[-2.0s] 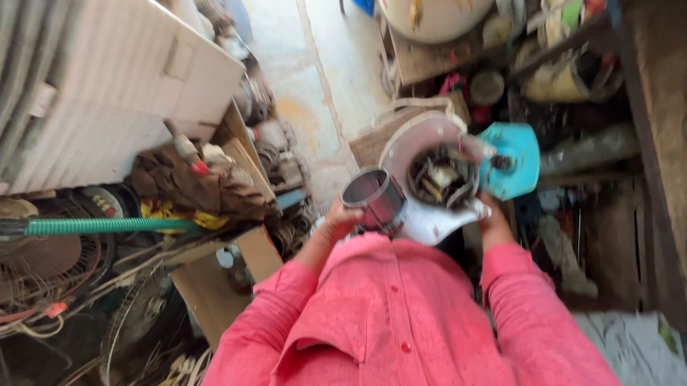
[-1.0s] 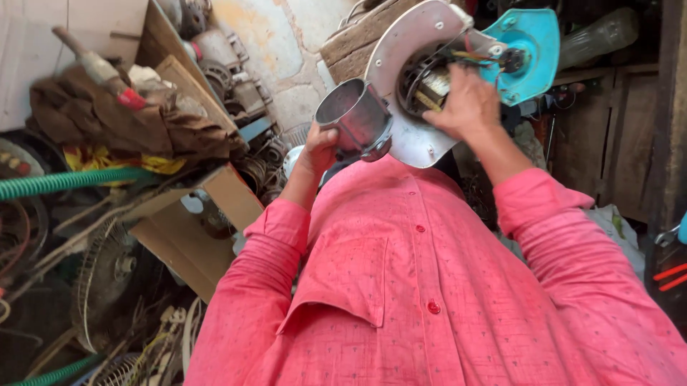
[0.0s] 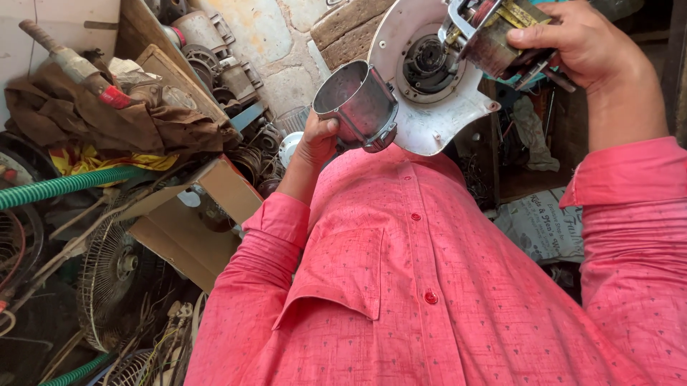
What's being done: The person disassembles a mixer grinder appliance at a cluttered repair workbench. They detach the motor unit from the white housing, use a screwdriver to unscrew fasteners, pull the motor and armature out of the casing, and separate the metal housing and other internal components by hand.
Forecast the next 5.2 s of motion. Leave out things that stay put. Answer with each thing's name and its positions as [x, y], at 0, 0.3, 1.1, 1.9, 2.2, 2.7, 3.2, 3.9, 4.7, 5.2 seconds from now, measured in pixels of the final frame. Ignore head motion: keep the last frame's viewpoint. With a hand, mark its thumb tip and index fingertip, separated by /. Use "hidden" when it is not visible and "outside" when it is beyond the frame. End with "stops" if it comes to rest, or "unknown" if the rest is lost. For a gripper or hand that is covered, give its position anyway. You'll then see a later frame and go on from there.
grey cylindrical metal motor casing with black coupler: [357, 106] [358, 104] [375, 123] [404, 77] [415, 47] [438, 36] [486, 19] [480, 30] [400, 59] [411, 94]
electric motor with brass-coloured stator and armature: [500, 34] [505, 38] [454, 63] hidden hidden hidden hidden [443, 66] stops
left hand: [333, 124]/[352, 89] [335, 123]/[353, 88] [380, 160]/[365, 87] [416, 124]/[379, 22] [426, 94]/[393, 2] [441, 82]/outside [419, 36]/outside [408, 21]/outside [356, 28]/[366, 10] [395, 44]/[405, 46]
right hand: [520, 34]/[499, 20] [521, 31]/[507, 18] [444, 90]/[474, 40] [428, 87]/[455, 41] [445, 94]/[462, 47] [446, 93]/[478, 6] [521, 77]/outside [504, 87]/[531, 8] [450, 99]/[478, 31] [458, 71]/[452, 54]

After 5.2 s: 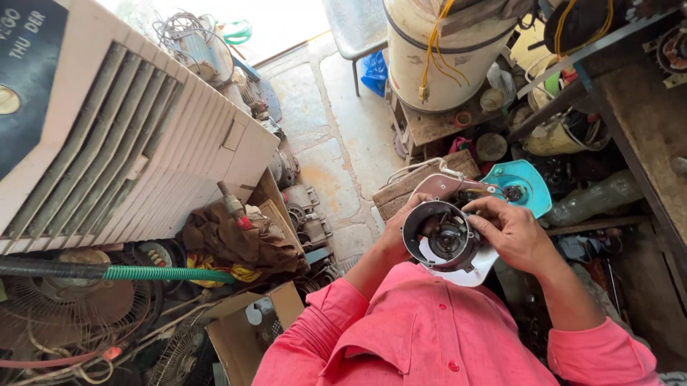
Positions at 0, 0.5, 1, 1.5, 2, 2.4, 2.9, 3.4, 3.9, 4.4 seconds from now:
grey cylindrical metal motor casing with black coupler: [441, 235] [461, 207] [464, 189] [462, 240] [494, 255] [509, 258] [401, 230] [442, 252] [636, 231] [655, 277]
left hand: [428, 202]/[435, 204] [422, 185]/[431, 179] [417, 188]/[426, 179] [450, 215]/[456, 208] [503, 234]/[514, 228] [504, 222]/[512, 194] [387, 219]/[395, 207] [397, 234]/[408, 233] [601, 275]/[580, 224] [623, 308]/[617, 260]
right hand: [473, 220]/[469, 210] [532, 214]/[529, 205] [456, 233]/[467, 225] [560, 210]/[542, 221] [508, 240]/[504, 226] [638, 272]/[624, 262] outside unknown

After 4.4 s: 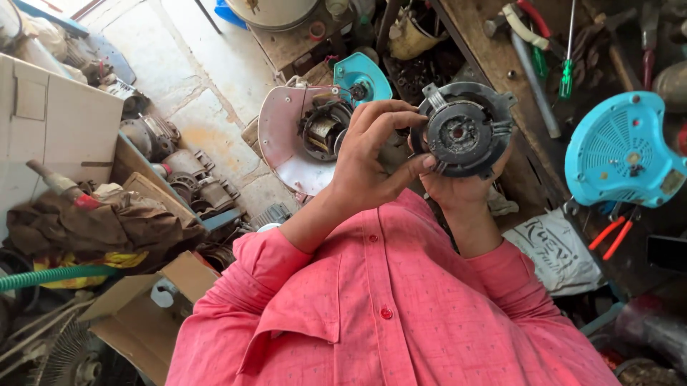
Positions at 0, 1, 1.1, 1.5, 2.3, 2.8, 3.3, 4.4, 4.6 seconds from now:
grey cylindrical metal motor casing with black coupler: [463, 130] [283, 135] [256, 148] [224, 169] [213, 170] [207, 177] [192, 177] [108, 141] [105, 154]
left hand: [434, 163]/[419, 119] [310, 165]/[235, 108] [288, 172]/[214, 120] [263, 188]/[192, 145] [250, 187]/[181, 151] [247, 195]/[180, 157] [233, 199]/[175, 158] [107, 168]/[80, 123] [105, 179]/[84, 137]
right hand: [512, 132]/[454, 114] [338, 115]/[342, 98] [296, 150]/[293, 133] [236, 166]/[225, 151] [227, 162]/[215, 151] [223, 168]/[213, 158] [225, 189]/[186, 155] [400, 226]/[409, 217] [413, 234]/[422, 225]

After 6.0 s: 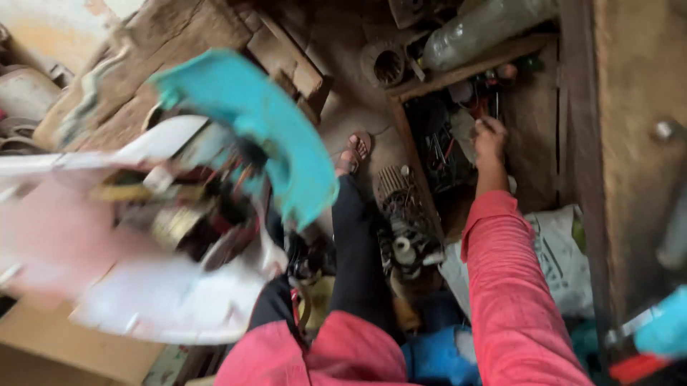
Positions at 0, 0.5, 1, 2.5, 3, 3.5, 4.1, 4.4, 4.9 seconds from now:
red-handled screwdriver: hidden hidden [454, 202] hidden hidden outside stops
right hand: [474, 103]/[477, 99] [496, 54]/[503, 53] [468, 212]/[477, 208] unknown

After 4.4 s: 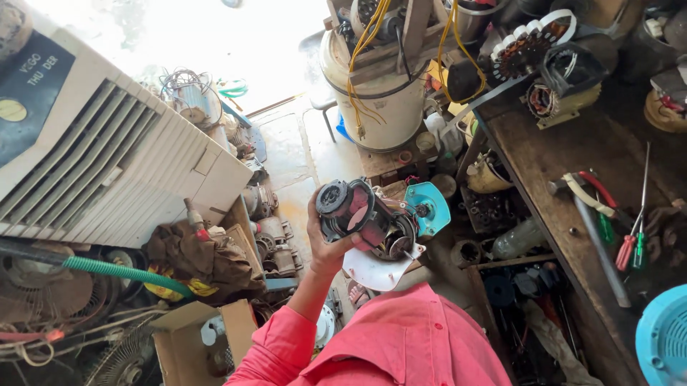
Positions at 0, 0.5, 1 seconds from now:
grey cylindrical metal motor casing with black coupler: [352, 214] [326, 228] [315, 232]
black smartphone: hidden [543, 288] [523, 282]
left hand: [359, 236]/[328, 185] [335, 250]/[305, 204] [316, 257]/[282, 218]
right hand: outside/[683, 327] [587, 301]/[544, 261] [567, 295]/[520, 257]

